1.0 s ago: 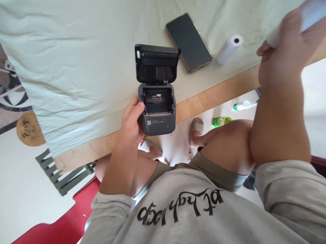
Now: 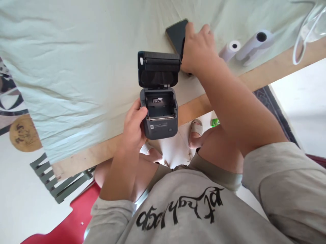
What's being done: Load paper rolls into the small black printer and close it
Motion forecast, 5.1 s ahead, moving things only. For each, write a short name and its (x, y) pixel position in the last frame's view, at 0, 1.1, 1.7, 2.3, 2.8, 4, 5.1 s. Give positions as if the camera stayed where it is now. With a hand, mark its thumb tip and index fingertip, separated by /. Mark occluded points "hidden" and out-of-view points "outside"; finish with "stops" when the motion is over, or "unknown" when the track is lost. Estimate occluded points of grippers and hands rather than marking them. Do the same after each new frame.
black smartphone: (180, 41) (181, 43) (183, 46) (185, 51) (184, 52) (183, 51) (181, 43)
right hand: (178, 62)/(188, 32) (184, 65)/(190, 25) (184, 57)/(187, 21) (203, 46)/(195, 27) (200, 57)/(193, 44) (201, 56)/(194, 42) (181, 63)/(187, 32)

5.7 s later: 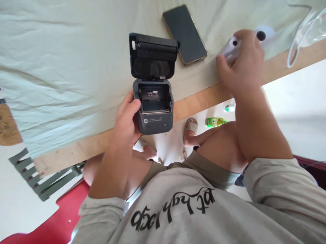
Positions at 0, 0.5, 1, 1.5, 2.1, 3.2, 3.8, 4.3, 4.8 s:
small black printer: (154, 97) (154, 97) (155, 97) (153, 96) (151, 98) (129, 109) (129, 109) (150, 100) (148, 96)
white paper roll with narrow core: (229, 52) (223, 53) (184, 75) (197, 66) (186, 91) (146, 125) (166, 99) (148, 88) (151, 65)
left hand: (137, 96)/(147, 92) (136, 95)/(146, 93) (138, 94)/(147, 91) (140, 95)/(146, 93) (139, 97)/(144, 102) (128, 136)/(151, 107) (125, 118)/(149, 100) (146, 101)/(141, 101) (124, 96)/(132, 97)
right hand: (220, 62)/(230, 39) (211, 66)/(225, 36) (183, 76)/(179, 57) (196, 57)/(201, 51) (174, 111)/(180, 75) (151, 136)/(160, 143) (165, 117)/(175, 112) (151, 97)/(151, 89) (146, 84)/(158, 76)

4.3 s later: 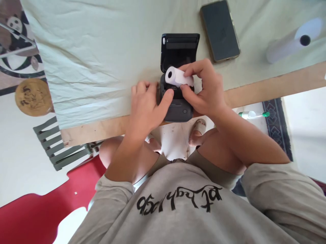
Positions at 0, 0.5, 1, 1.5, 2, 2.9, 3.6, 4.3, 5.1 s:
small black printer: (177, 91) (179, 85) (186, 86) (184, 84) (185, 86) (185, 93) (184, 92) (190, 84) (186, 80)
white paper roll with narrow core: (179, 77) (188, 47) (195, 71) (190, 83) (187, 94) (189, 110) (182, 110) (193, 93) (247, 63)
left hand: (174, 91)/(165, 91) (157, 82)/(161, 85) (172, 80)/(175, 77) (169, 80)/(175, 81) (185, 98)/(174, 79) (170, 80)/(178, 80) (161, 75)/(176, 84) (179, 82)/(183, 79) (169, 77)/(178, 83)
right hand: (181, 87)/(182, 79) (187, 70)/(197, 65) (198, 82)/(195, 76) (196, 88)/(194, 93) unknown

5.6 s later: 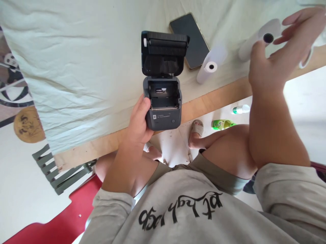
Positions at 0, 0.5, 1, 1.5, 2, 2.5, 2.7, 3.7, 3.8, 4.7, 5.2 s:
small black printer: (163, 93) (162, 95) (163, 94) (163, 93) (162, 94) (163, 96) (164, 95) (163, 94) (160, 98) (160, 103) (158, 103)
white paper roll with wide core: (256, 43) (271, 30) (197, 82) (204, 85) (190, 79) (169, 85) (167, 90) (163, 104) (162, 105) (162, 119) (159, 120)
left hand: (142, 94)/(157, 93) (145, 94)/(157, 94) (145, 94)/(158, 94) (147, 94)/(159, 94) (148, 96)/(157, 94) (152, 98)/(157, 94) (153, 98)/(158, 93) (164, 112)/(155, 96) (164, 113)/(150, 91) (138, 92)/(155, 95) (136, 93)/(153, 97)
right hand: (259, 49)/(270, 29) (218, 68)/(219, 53) (201, 90)/(201, 59) (197, 85)/(193, 68) (180, 84)/(180, 50) (171, 94)/(167, 86) (170, 94)/(166, 88) (179, 87)/(179, 46) (191, 78)/(189, 37) (165, 101)/(162, 74) (167, 112)/(159, 80)

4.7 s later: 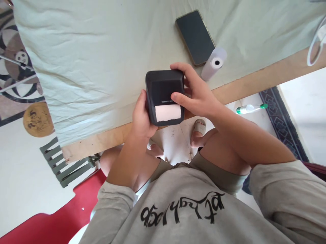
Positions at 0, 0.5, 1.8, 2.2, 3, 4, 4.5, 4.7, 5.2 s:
small black printer: (165, 97) (163, 97) (166, 92) (163, 93) (164, 94) (165, 94) (166, 93) (168, 91) (168, 90)
white paper roll with wide core: (168, 112) (164, 112) (290, 20) (270, 34) (248, 48) stops
white paper roll with narrow core: (213, 66) (213, 66) (213, 66) (213, 66) (211, 59) (207, 74) (174, 103) (177, 75) (167, 91)
left hand: (144, 85)/(160, 90) (142, 87)/(158, 91) (153, 91)/(160, 92) (148, 87)/(158, 91) (149, 89)/(157, 92) (150, 88)/(157, 92) (153, 89)/(160, 92) (157, 90)/(162, 92) (159, 91)/(163, 90)
right hand: (170, 95)/(168, 68) (172, 105)/(166, 73) (266, 33)/(274, 33) unknown

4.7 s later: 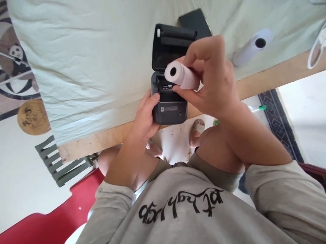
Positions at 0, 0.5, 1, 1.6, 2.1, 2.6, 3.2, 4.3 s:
small black printer: (170, 90) (169, 90) (167, 88) (166, 96) (166, 97) (165, 96) (173, 91) (168, 87)
white paper roll with narrow core: (182, 75) (171, 90) (168, 97) (171, 111) (169, 112) (166, 111) (176, 100) (213, 71)
left hand: (158, 90)/(163, 91) (160, 90)/(164, 90) (167, 102)/(161, 91) (165, 103)/(157, 85) (146, 84)/(163, 89) (143, 83)/(160, 89) (165, 94)/(167, 90) (153, 89)/(162, 89)
right hand: (175, 90)/(169, 73) (172, 87)/(173, 91) (186, 91)/(187, 84) (174, 89)/(170, 66) (169, 97)/(168, 68) (173, 107)/(167, 71) (176, 92)/(178, 95) (204, 80)/(215, 59)

